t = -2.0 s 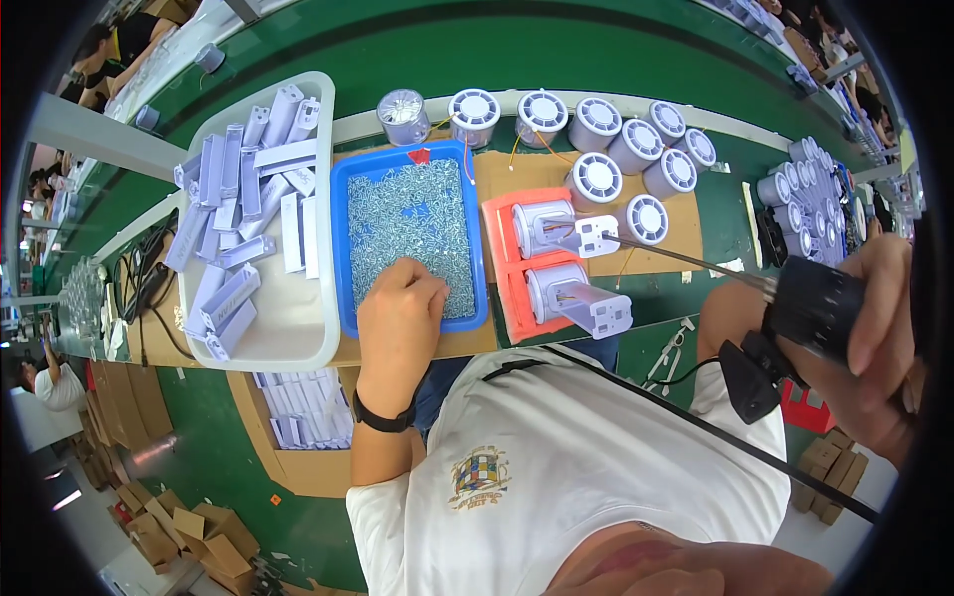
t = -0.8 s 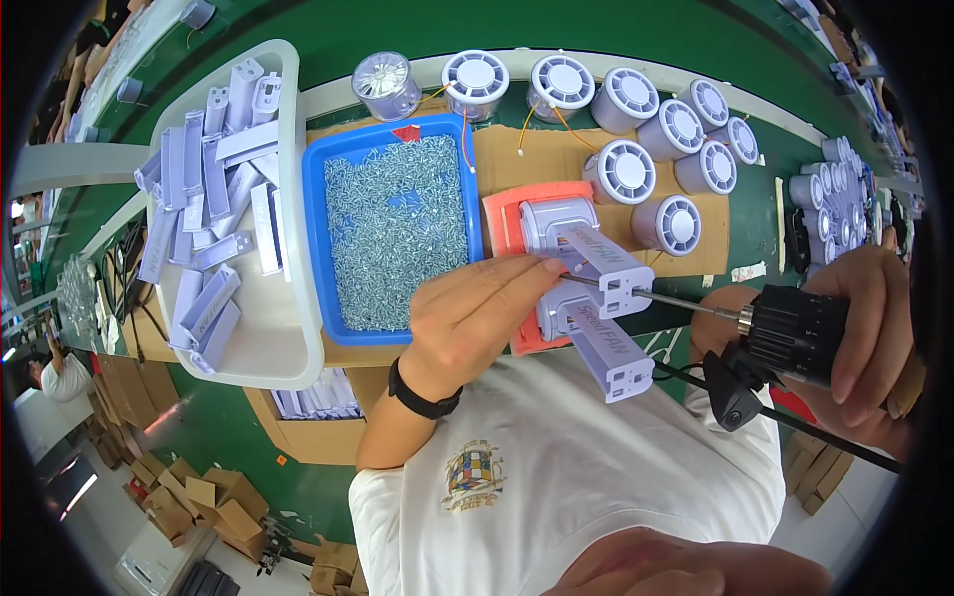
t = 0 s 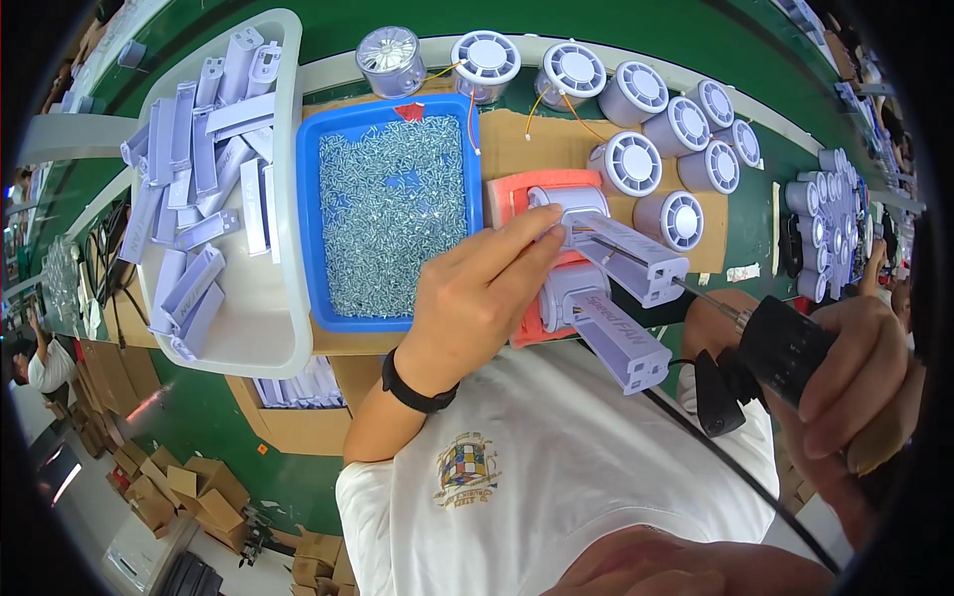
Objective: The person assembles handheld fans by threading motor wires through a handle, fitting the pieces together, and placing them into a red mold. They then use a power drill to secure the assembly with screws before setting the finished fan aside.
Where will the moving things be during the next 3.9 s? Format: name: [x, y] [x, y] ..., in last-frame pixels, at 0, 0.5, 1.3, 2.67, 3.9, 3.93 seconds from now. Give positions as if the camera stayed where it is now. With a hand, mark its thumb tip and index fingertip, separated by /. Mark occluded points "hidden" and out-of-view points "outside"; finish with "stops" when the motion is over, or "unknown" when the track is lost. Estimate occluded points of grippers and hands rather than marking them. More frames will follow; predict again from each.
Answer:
black electric screwdriver: [812, 365] [792, 365] [775, 365] [819, 396] [802, 394] [801, 394]
left hand: [541, 264]/[550, 237] [532, 263]/[542, 240] [528, 265]/[534, 244] [458, 279]/[452, 264] [546, 266]/[548, 227] [546, 267]/[547, 227]

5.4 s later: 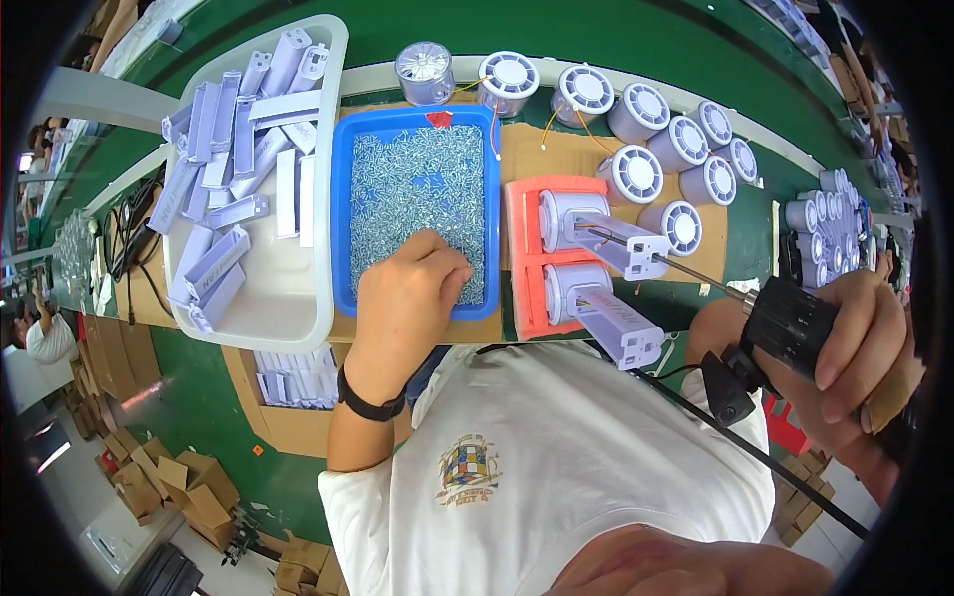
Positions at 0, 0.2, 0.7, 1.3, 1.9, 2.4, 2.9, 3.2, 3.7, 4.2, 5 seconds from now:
black electric screwdriver: [820, 343] [813, 333] [815, 303] [812, 301] [792, 320] [778, 317] [794, 361] [883, 452] [758, 285] [775, 269] [775, 269]
lavender handheld fan: [601, 234] [601, 234] [601, 234] [601, 234] [601, 234] [601, 234] [601, 234] [601, 234] [601, 234] [601, 234] outside
lavender handheld fan: [602, 313] [602, 313] [602, 313] [602, 313] [602, 313] [602, 313] [602, 313] [602, 313] [602, 313] [602, 313] outside
left hand: [464, 275]/[454, 271] [511, 255]/[507, 244] [563, 239]/[567, 220] [561, 260]/[572, 237] [551, 246]/[556, 213] unknown

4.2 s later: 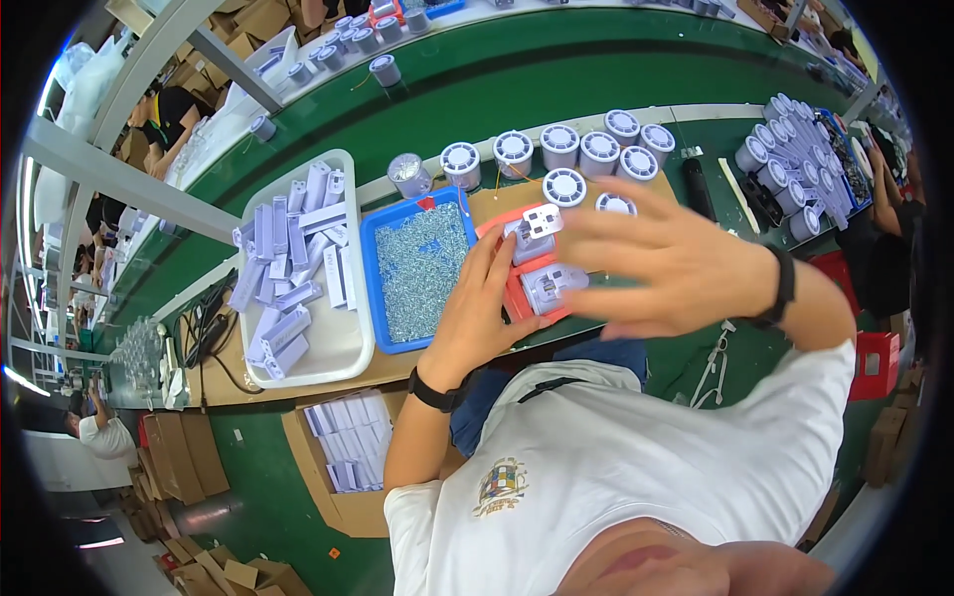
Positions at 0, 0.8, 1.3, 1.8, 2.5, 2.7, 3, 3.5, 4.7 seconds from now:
lavender handheld fan: [532, 232] [558, 18] [590, 35] [617, 39] stops
lavender handheld fan: [552, 286] [527, 11] [567, 46] [594, 42] stops
round lavender fan head: [385, 70] [385, 70] [426, 31] [549, 23] [700, 157] [666, 128] [671, 150] [676, 216] hidden
round lavender fan head: [262, 128] [262, 128] [262, 128] [262, 128] [312, 86] [297, 86] [327, 55] [304, 315] [332, 394]
left hand: [539, 317]/[510, 231] [416, 118]/[400, 84] [432, 38]/[418, 30] [545, 48]/[544, 5] [319, 74]/[302, 65] [303, 77]/[293, 62] [338, 43]/[331, 31] [248, 324]/[275, 279] [256, 436]/[275, 386]
right hand: [613, 320]/[582, 298] outside [576, 59]/[581, 51] [555, 51]/outside [707, 164]/[721, 152] [666, 142]/[681, 124] [662, 166]/[676, 137] [669, 241]/[690, 184] [288, 378]/[274, 308]

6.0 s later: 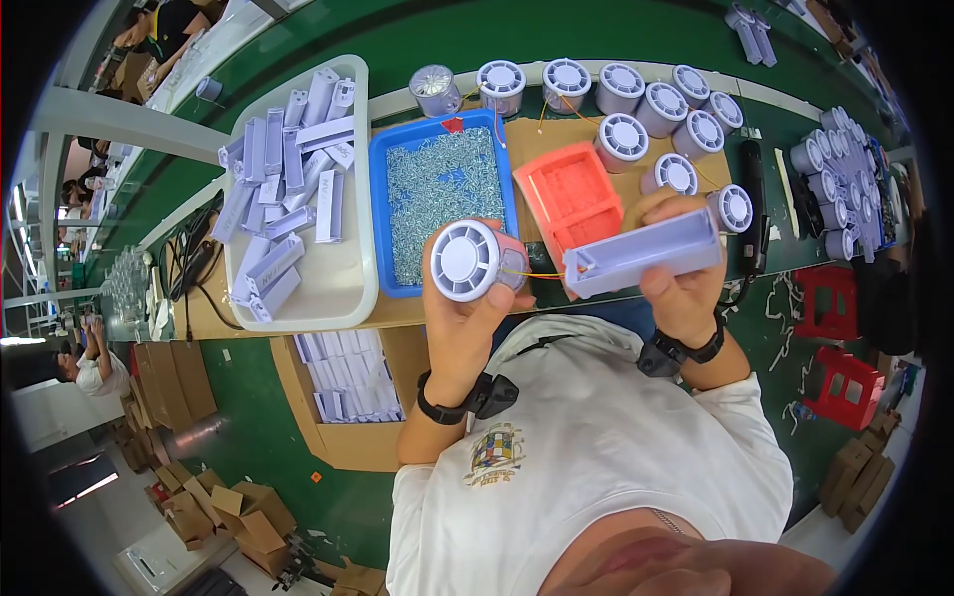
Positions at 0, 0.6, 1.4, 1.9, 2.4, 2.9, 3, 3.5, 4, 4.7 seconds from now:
round lavender fan head: [475, 261] [510, 264] [512, 275] [521, 280] [526, 295] [548, 288] [556, 277] [598, 210] [561, 191] [574, 196]
round lavender fan head: [209, 89] [209, 89] [209, 89] [209, 89] [209, 89] [209, 89] [209, 89] [209, 89] [209, 89] [289, 19]
lavender fan handle: [642, 252] [599, 313] [610, 316] [612, 337] [606, 357] [625, 338] [635, 322] [678, 249] [592, 204] [606, 223]
left hand: [508, 287]/[464, 220] [546, 307]/[490, 218] [582, 329]/[540, 257] [581, 339]/[547, 256] [566, 359]/[550, 268] [583, 345]/[578, 254] [595, 345]/[589, 243] [557, 288]/[556, 224] [534, 296]/[539, 238] outside/[278, 4]
right hand: [648, 289]/[648, 207] [558, 331]/[609, 278] [574, 327]/[618, 266] [568, 345]/[595, 280] [577, 318]/[568, 261] [599, 301]/[592, 257] [598, 297]/[600, 241] [624, 243]/[628, 180] [590, 212]/[568, 149] [770, 204]/[786, 181]

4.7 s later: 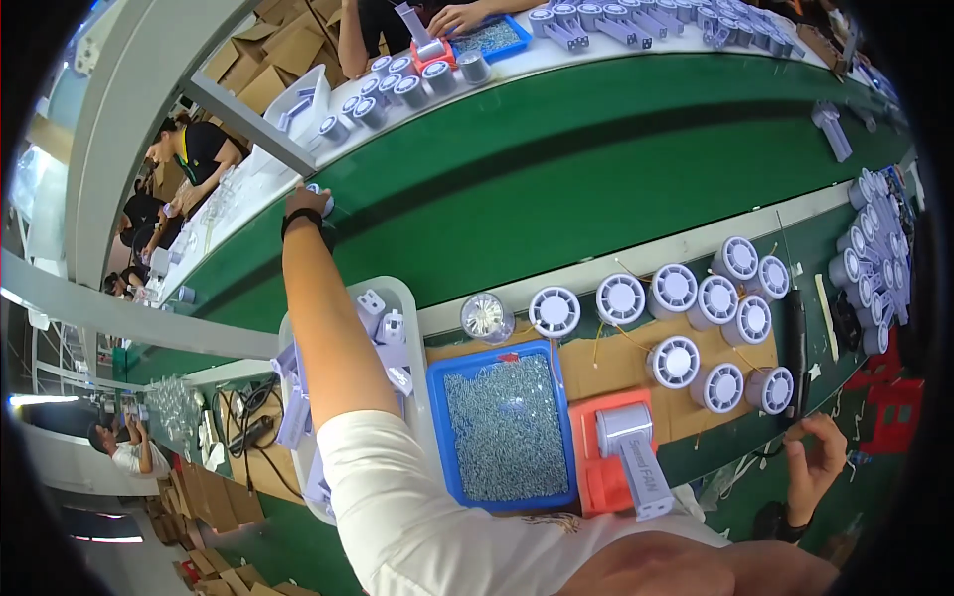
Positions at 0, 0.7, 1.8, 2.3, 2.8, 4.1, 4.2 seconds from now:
round lavender fan head: [317, 201] [212, 387] outside [456, 584] [497, 556] [557, 536] [558, 535]
lavender fan handle: [394, 427] [394, 427] [518, 573] [570, 560] [583, 586] outside outside
left hand: [327, 189]/[302, 190] [169, 386]/[195, 359] outside outside/[432, 592] outside/[476, 572] [596, 594]/[575, 582] [596, 595]/[576, 580]
right hand: [786, 453]/[807, 424] outside outside outside outside outside/[590, 590] outside/[591, 589]

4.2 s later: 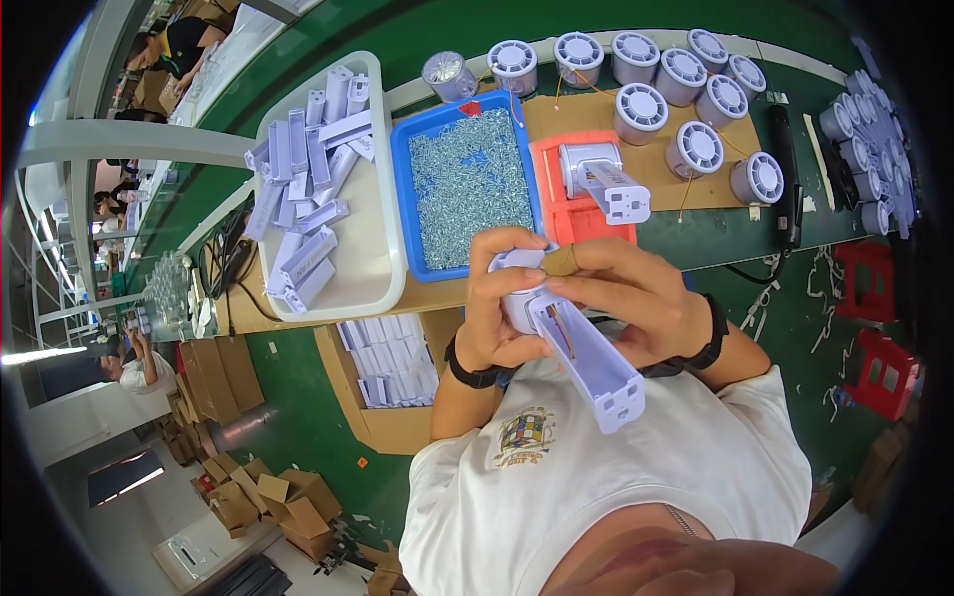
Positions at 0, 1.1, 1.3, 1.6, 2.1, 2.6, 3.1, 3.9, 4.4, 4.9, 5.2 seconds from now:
black electric screwdriver: [786, 176] [786, 176] [786, 176] [786, 176] [835, 234] [893, 370] [877, 376] [824, 278] [800, 286] [786, 317] [788, 318]
round lavender fan head: [523, 286] [595, 232] stops
lavender fan handle: [589, 362] [592, 250] [617, 243] stops
left hand: [569, 338]/[535, 276] [554, 249]/[543, 219] [525, 215]/[522, 200] [526, 212]/[524, 204] [506, 207]/[503, 202] [509, 220]/[508, 210] [518, 221]/[516, 207] [570, 236]/[557, 213] [566, 246]/[572, 220] [563, 247]/[572, 214] [561, 250]/[568, 213]
right hand: [568, 335]/[555, 281] [627, 258]/[617, 206] [682, 237]/[676, 186] [820, 179]/[806, 154] [833, 226]/[842, 215] unknown

